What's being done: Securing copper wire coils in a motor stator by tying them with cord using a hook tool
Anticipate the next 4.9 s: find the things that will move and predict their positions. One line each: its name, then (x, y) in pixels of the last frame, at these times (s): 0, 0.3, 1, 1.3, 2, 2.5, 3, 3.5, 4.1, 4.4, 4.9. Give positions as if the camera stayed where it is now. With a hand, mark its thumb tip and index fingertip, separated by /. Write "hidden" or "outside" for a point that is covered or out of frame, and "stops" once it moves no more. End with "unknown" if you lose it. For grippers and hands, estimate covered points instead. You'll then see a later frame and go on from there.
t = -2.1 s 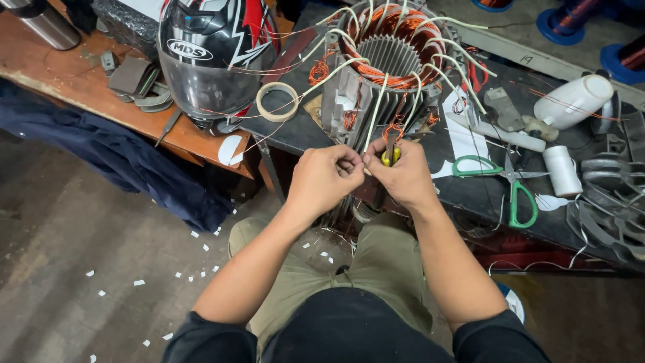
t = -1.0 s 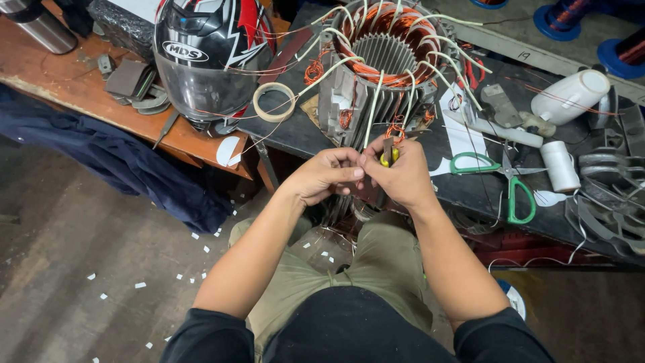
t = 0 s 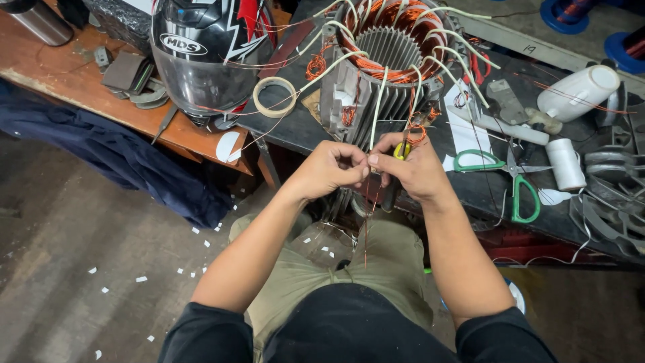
yellow and black utility knife: (400, 153) (399, 154) (377, 215) (369, 235) (442, 189) (470, 156) (549, 146) (473, 231) (448, 234) (452, 213) (458, 183)
copper wire lead with white sleeve: (371, 149) (368, 149) (364, 171) (360, 171) (340, 151) (341, 155) (337, 154) (345, 149) (352, 166) (347, 174) (353, 179)
purple snack packet: hidden hidden hidden hidden (462, 130) (458, 128) (537, 115) (521, 142) stops
left hand: (369, 173)/(369, 171) (371, 171)/(370, 172) (326, 223)/(320, 222) (352, 181)/(357, 172) (339, 168)/(347, 168) (339, 175)/(347, 176) (333, 176)/(340, 181) (345, 165)/(350, 166) (355, 187)/(352, 188) (353, 201)/(343, 203) (348, 204)/(342, 216)
right hand: (367, 159)/(373, 160) (365, 158)/(371, 161) (359, 215)/(358, 212) (352, 234)/(353, 233) (420, 184)/(436, 156) (454, 153)/(478, 129) (531, 139)/(542, 133) (455, 224)/(466, 213) (448, 220)/(424, 210) (369, 170)/(375, 169) (381, 164)/(382, 159)

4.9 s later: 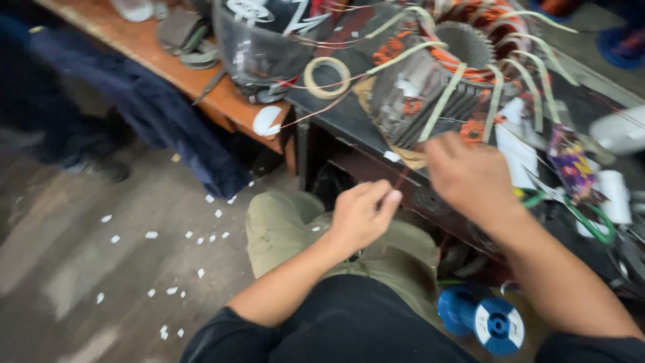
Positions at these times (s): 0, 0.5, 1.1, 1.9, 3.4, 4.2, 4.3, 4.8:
yellow and black utility knife: (516, 192) (513, 184) (509, 176) (523, 173) (468, 196) (525, 187) (532, 192) (520, 200)
copper wire lead with white sleeve: (405, 169) (411, 153) (397, 170) (396, 178) (385, 175) (394, 179) stops
left hand: (396, 194)/(386, 205) (410, 171)/(405, 188) (381, 193)/(383, 218) (378, 204)/(378, 230) (368, 211)/(369, 237) (369, 225)/(374, 232) stops
right hand: (436, 160)/(438, 155) (441, 154)/(435, 151) (427, 155)/(427, 143) (432, 156)/(433, 145) (398, 187)/(398, 186) (424, 160)/(432, 160) (428, 163)/(438, 163) (419, 176)/(425, 170)

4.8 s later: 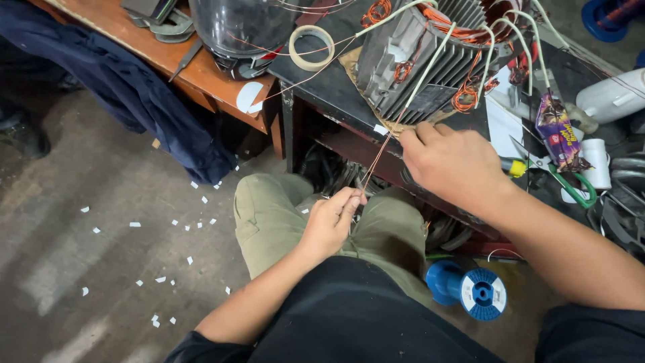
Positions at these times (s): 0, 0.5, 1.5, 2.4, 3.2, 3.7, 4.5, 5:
yellow and black utility knife: (512, 166) (509, 172) (498, 162) (475, 171) (496, 161) (494, 165) (391, 132) (436, 110)
copper wire lead with white sleeve: (383, 148) (385, 151) (383, 158) (387, 147) (390, 156) (388, 152) (382, 172) (363, 102)
left hand: (355, 199)/(363, 205) (361, 204)/(371, 201) (360, 205)/(369, 205) (356, 204)/(365, 202) (361, 208)/(371, 205) (360, 211)/(369, 207) (362, 207)/(376, 209) (305, 153)/(303, 120)
right hand: (410, 146)/(416, 140) (408, 154)/(416, 154) (414, 141)/(417, 137) (392, 171)/(397, 174) (408, 151)/(415, 155) (414, 140)/(420, 142) (383, 133)/(382, 122) (421, 90)/(412, 104)

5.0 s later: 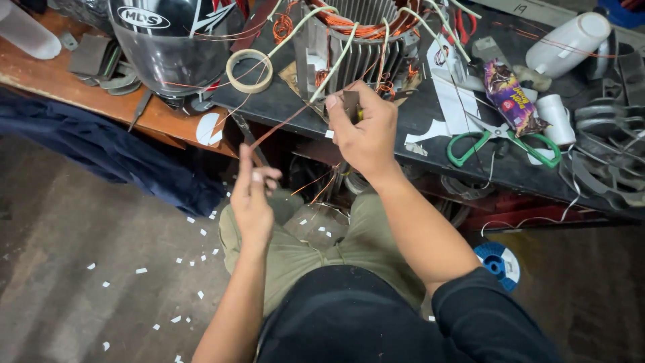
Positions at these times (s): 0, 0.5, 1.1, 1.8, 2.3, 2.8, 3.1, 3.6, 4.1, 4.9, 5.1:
yellow and black utility knife: (355, 113) (384, 147) (417, 187) (436, 126) (425, 124) (442, 165) (447, 160) (412, 186) (399, 178) (407, 178) (423, 147)
copper wire lead with white sleeve: (290, 119) (327, 153) (327, 156) (326, 156) (323, 159) (325, 154) (324, 161) (321, 156) (315, 158) stops
left hand: (255, 178)/(244, 147) (323, 210)/(323, 209) (321, 213)/(323, 210) (318, 214)/(321, 213) (317, 213)/(321, 214) (323, 217)/(320, 221) (318, 220)/(316, 223) (317, 220)/(318, 223) (307, 220)/(312, 227) stops
right hand: (334, 98)/(330, 113) (357, 173)/(363, 165) (340, 204)/(345, 204) (352, 129)/(356, 128) (347, 127)/(348, 121) (351, 174)/(354, 176) (363, 159)/(364, 158) (332, 201)/(336, 199) (326, 192)/(327, 187) (331, 170)/(336, 179) (343, 134)/(352, 137)

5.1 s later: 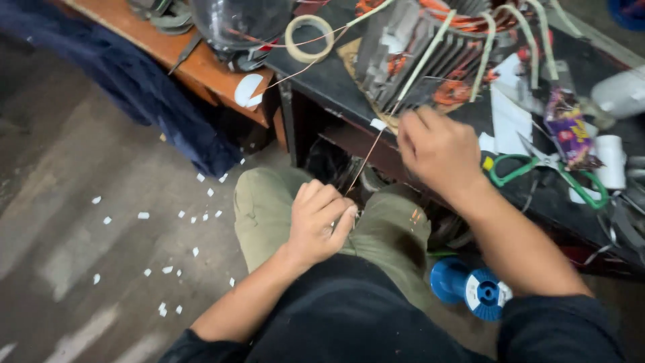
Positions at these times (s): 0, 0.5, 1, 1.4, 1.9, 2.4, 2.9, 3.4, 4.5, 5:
yellow and black utility knife: (486, 162) (421, 150) (427, 164) (468, 204) (518, 156) (521, 165) (470, 161) (451, 189) (476, 196) (411, 148)
copper wire lead with white sleeve: (373, 147) (365, 127) (404, 143) (390, 143) (390, 143) (387, 147) (384, 141) (384, 143) (377, 148) (372, 99)
left hand: (354, 206)/(351, 214) (343, 183)/(331, 184) (376, 214)/(378, 212) (368, 212)/(363, 211) (366, 202)/(364, 205) (365, 204)/(360, 208) (365, 206)/(361, 206) (367, 211)/(362, 213) (363, 211)/(357, 216) (305, 146)/(294, 111)
right hand: (403, 129)/(411, 134) (426, 94)/(420, 101) (433, 112)/(421, 117) (379, 207)/(373, 193) (427, 125)/(430, 123) (411, 148)/(417, 145) (387, 161)/(388, 154) (377, 190)/(372, 176) (388, 171)/(387, 170) (432, 85)/(422, 92)

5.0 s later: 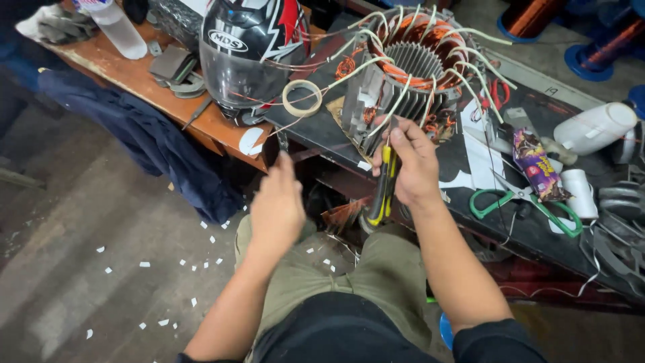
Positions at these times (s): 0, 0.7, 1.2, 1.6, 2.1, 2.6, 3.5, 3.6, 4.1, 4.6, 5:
yellow and black utility knife: (384, 182) (427, 219) (464, 190) (429, 213) (413, 219) (425, 217) (448, 211) (474, 182) (469, 208) (466, 214) (449, 230)
copper wire lead with white sleeve: (348, 142) (360, 172) (353, 174) (354, 176) (345, 175) (343, 171) (362, 175) (363, 178) (368, 176) (367, 178) (374, 174)
left hand: (294, 184)/(284, 155) (344, 231)/(338, 239) (342, 226)/(331, 240) (339, 227)/(327, 246) (329, 221)/(320, 246) (319, 222)/(313, 237) (351, 234)/(341, 245) (350, 238)/(339, 250) (350, 242)/(337, 257) (350, 238)/(333, 257) (357, 250)/(337, 257)
right hand: (394, 129)/(388, 135) (350, 230)/(344, 218) (383, 165)/(385, 162) (350, 220)/(353, 220) (345, 210)/(346, 212) (366, 220)/(367, 225) (366, 211)/(366, 205) (394, 156)/(403, 156) (377, 215)/(382, 220) (394, 194)/(387, 199) (367, 225)/(367, 219)

